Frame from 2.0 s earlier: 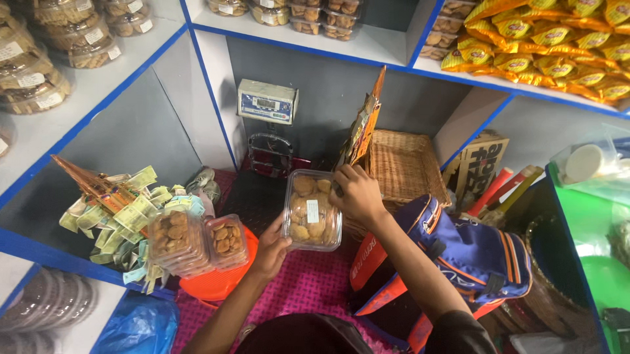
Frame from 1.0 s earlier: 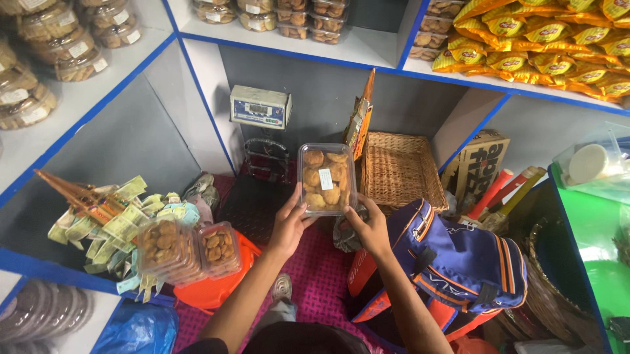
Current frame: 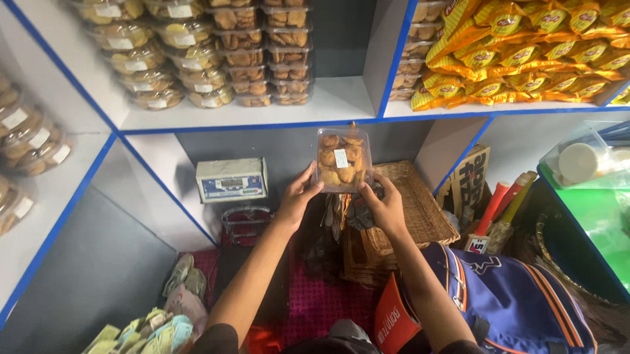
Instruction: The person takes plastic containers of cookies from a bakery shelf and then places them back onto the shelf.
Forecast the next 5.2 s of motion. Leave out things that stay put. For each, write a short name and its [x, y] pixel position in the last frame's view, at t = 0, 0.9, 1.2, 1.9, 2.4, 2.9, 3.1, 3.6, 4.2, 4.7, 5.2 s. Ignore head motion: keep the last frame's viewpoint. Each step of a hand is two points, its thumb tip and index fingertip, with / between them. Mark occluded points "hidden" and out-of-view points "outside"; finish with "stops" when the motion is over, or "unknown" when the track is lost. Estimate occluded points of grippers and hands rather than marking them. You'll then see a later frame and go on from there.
clear cookie container with white label: [343, 160] [354, 108] [356, 103] [352, 90] [349, 84] [358, 86] stops
dark crumpled cloth: [362, 209] [370, 138] [369, 135] [361, 124] [360, 131] [360, 136] [359, 211] hidden hidden outside outside
left hand: [323, 184]/[313, 162] [345, 119]/[332, 112] [345, 117]/[333, 110] [342, 103]/[333, 98] [342, 93]/[331, 89] [339, 118]/[335, 125] [333, 208]/[338, 205] [319, 325]/[321, 325] outside outside outside
right hand: [360, 184]/[367, 175] [366, 120]/[377, 114] [368, 121]/[383, 108] [357, 125]/[362, 103] [352, 117]/[356, 97] [356, 126]/[357, 111] [354, 196]/[350, 196] [351, 338]/[359, 334] outside outside outside

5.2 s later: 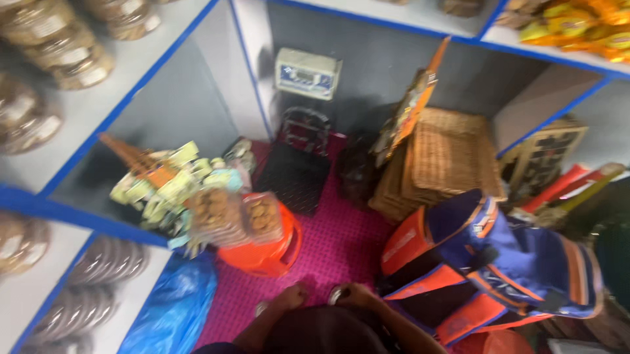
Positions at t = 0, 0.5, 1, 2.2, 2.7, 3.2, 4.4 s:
clear cookie container without top label: [262, 215] [262, 215] [262, 215] [272, 228] [279, 219] [276, 208] [319, 228]
dark crumpled cloth: [351, 288] [300, 287] [286, 251] [293, 257] [294, 250] [291, 257] [301, 197]
left hand: [311, 295]/[312, 297] [249, 270]/[250, 274] [251, 243]/[245, 248] [265, 246]/[259, 248] [268, 241]/[260, 235] [244, 236]/[253, 221] [286, 257]/[294, 231]
right hand: [337, 305]/[333, 298] [285, 275]/[292, 269] [278, 237]/[281, 236] [286, 244]/[289, 238] [287, 236]/[290, 231] [285, 244]/[289, 233] [293, 190]/[301, 179]

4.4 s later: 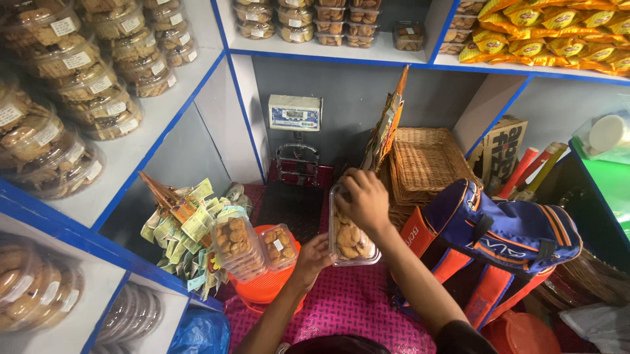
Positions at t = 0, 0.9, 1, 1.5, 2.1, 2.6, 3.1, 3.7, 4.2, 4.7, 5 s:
clear cookie container without top label: [352, 231] [359, 212] [363, 215] [391, 232] [388, 216] [388, 208] [390, 181] [386, 116] [398, 78] [419, 39] [419, 31]
dark crumpled cloth: [344, 196] [377, 235] [384, 223] [383, 202] [416, 243] [435, 248] [423, 237] [393, 162] [404, 112] [424, 71] [420, 60]
left hand: [336, 256]/[335, 235] [342, 244]/[339, 227] [345, 245]/[342, 228] [377, 259]/[366, 232] [367, 243]/[364, 227] [363, 234]/[364, 223] [371, 207]/[372, 198] [368, 134]/[363, 124] [385, 93]/[377, 85] [407, 53]/[397, 48] [404, 44]/[395, 41]
right hand: [336, 191]/[342, 181] [376, 244]/[377, 234] [385, 230]/[385, 222] [379, 202]/[382, 197] [413, 247]/[413, 238] [427, 242]/[433, 237] [426, 218]/[423, 225] [396, 141]/[401, 135] [406, 95]/[412, 95] [424, 53]/[433, 53] [425, 41]/[434, 43]

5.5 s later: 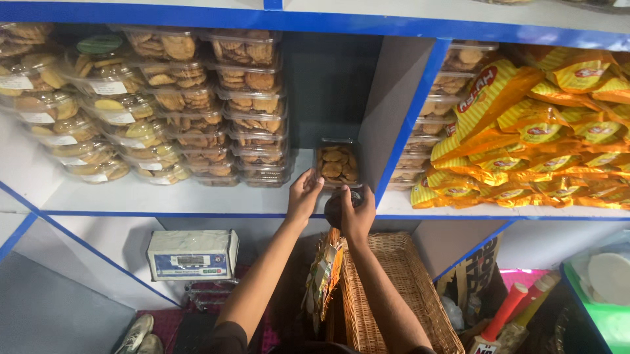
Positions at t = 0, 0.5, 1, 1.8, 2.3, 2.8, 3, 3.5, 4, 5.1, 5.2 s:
clear cookie container without top label: [338, 164] [340, 150] stops
dark crumpled cloth: [337, 208] [330, 203] [334, 201] [338, 215] [337, 333] outside outside outside outside outside outside
left hand: [324, 177]/[315, 166] [326, 163]/[318, 156] [326, 165]/[319, 161] [318, 169]/[310, 162] [323, 321]/[322, 318] outside outside outside outside outside outside
right hand: [343, 186]/[356, 184] [334, 174]/[358, 167] [338, 175]/[356, 168] [338, 203]/[354, 186] [334, 308]/[333, 306] outside outside outside outside outside outside

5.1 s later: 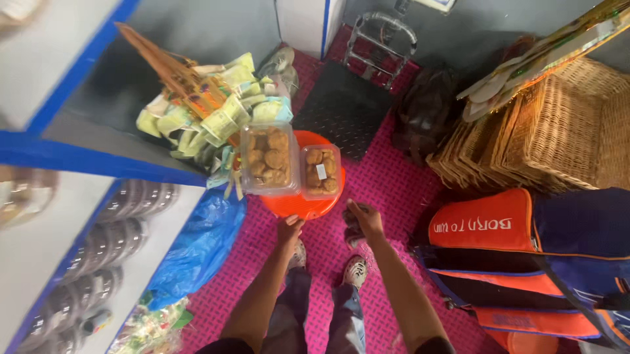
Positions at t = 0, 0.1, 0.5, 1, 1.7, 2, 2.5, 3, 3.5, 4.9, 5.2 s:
clear cookie container with white label: [321, 171] [321, 171] [317, 170] [327, 173] [403, 210] [444, 214] [470, 234] [482, 253] [451, 227] [522, 276] [554, 251]
dark crumpled cloth: [352, 226] [344, 222] [334, 214] [337, 216] [408, 273] [474, 307] [512, 258] [498, 249] [434, 288] [516, 290] [551, 336]
left hand: [308, 215]/[299, 210] [309, 208]/[301, 206] [308, 197]/[302, 199] [317, 200]/[311, 200] [376, 224]/[379, 205] [414, 233]/[412, 207] [434, 244]/[431, 215] [447, 265]/[444, 222] [410, 248]/[412, 219] [480, 285]/[476, 242] [507, 267]/[508, 237]
right hand: [343, 201]/[348, 205] [338, 195]/[341, 204] [328, 193]/[333, 197] [340, 199]/[339, 201] [420, 246]/[417, 251] [495, 280]/[486, 276] [487, 270]/[527, 257] [478, 266]/[494, 235] [423, 307]/[432, 275] [508, 304]/[523, 272] [535, 348]/[553, 318]

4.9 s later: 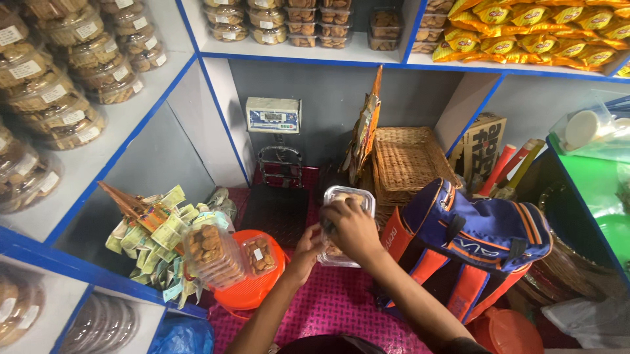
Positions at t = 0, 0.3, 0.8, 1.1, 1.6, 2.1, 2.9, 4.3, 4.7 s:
clear cookie container with white label: [346, 226] [353, 206] [348, 187] [354, 151] [348, 95] [363, 57] [389, 17] [391, 7] [391, 7]
dark crumpled cloth: [329, 225] [360, 242] [401, 231] [382, 194] [360, 134] [371, 92] [392, 48] [385, 39] [376, 118]
left hand: [329, 241]/[324, 223] [336, 224]/[335, 212] [331, 202]/[333, 194] [335, 165]/[338, 157] [329, 101]/[330, 91] [345, 73]/[342, 64] [374, 31]/[368, 28] [376, 16]/[370, 17] [351, 98]/[355, 101]
right hand: [331, 235]/[325, 214] [359, 254]/[354, 231] [391, 220]/[394, 219] [373, 175]/[379, 173] [361, 117]/[366, 109] [376, 73]/[379, 69] [394, 31]/[403, 26] [389, 17]/[405, 14] [377, 105]/[373, 107]

